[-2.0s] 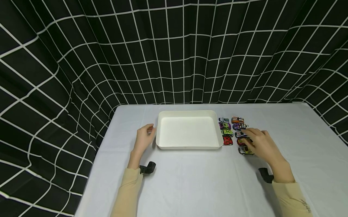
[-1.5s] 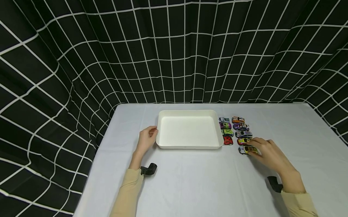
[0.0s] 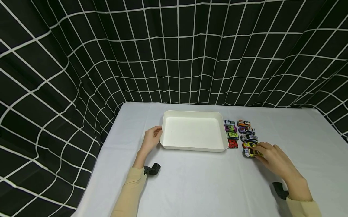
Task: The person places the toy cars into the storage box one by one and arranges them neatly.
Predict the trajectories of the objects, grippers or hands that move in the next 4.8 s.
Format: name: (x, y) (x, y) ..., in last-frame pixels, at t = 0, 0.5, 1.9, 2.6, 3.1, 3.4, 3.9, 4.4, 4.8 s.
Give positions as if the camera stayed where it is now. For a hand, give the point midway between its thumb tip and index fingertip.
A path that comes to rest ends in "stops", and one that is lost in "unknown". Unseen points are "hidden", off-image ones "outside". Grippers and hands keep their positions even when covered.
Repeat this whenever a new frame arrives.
yellow and white toy car: (252, 153) (248, 143) (213, 123) (195, 121) (185, 121) (181, 120) (174, 118) stops
right hand: (257, 154) (252, 145) (217, 123) (199, 122) (190, 122) (186, 121) (179, 119) stops

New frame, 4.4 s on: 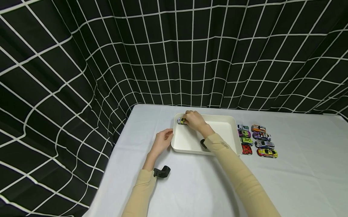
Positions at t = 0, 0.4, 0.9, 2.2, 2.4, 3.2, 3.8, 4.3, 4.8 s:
right hand: (188, 121) (188, 121) (189, 120) (236, 122) (246, 125) (272, 145) (275, 153) stops

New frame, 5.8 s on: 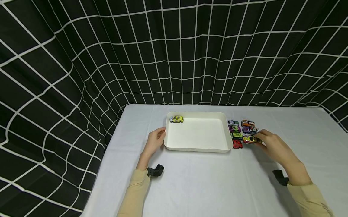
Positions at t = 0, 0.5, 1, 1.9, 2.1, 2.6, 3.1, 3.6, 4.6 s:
yellow and red toy car: (252, 139) (242, 133) (229, 127) (200, 123) (196, 122) (188, 121) (182, 122) (177, 123) (174, 124)
right hand: (258, 142) (247, 134) (235, 128) (207, 124) (202, 123) (195, 123) (188, 124) (183, 125) (180, 126)

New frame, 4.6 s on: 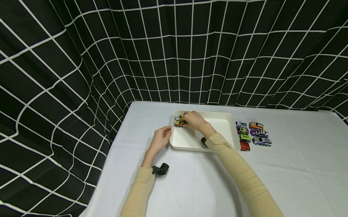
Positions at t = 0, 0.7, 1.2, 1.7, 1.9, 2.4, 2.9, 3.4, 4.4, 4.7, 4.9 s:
right hand: (187, 125) (187, 124) (197, 122) (212, 123) (221, 124) (243, 128) (258, 134) (269, 141) stops

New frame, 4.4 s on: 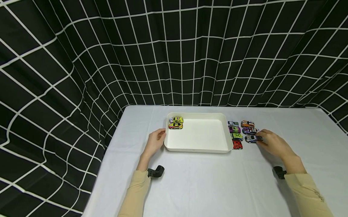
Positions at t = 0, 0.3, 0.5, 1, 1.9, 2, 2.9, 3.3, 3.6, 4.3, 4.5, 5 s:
silver toy car: (253, 139) (254, 139) (254, 138) (252, 134) (237, 127) (234, 126) (216, 125) (207, 126) (200, 126) (188, 128) (186, 128) (181, 130)
right hand: (261, 139) (261, 139) (261, 138) (260, 136) (243, 128) (241, 127) (222, 126) (214, 127) (207, 127) (195, 129) (193, 129) (188, 130)

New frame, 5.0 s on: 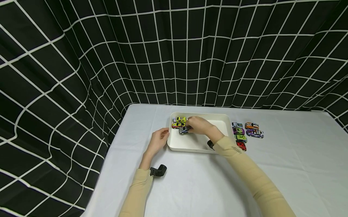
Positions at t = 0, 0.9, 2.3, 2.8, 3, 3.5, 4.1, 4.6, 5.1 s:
right hand: (192, 130) (185, 132) (191, 126) (205, 123) (212, 123) (230, 121) (250, 128) (260, 131) (263, 133)

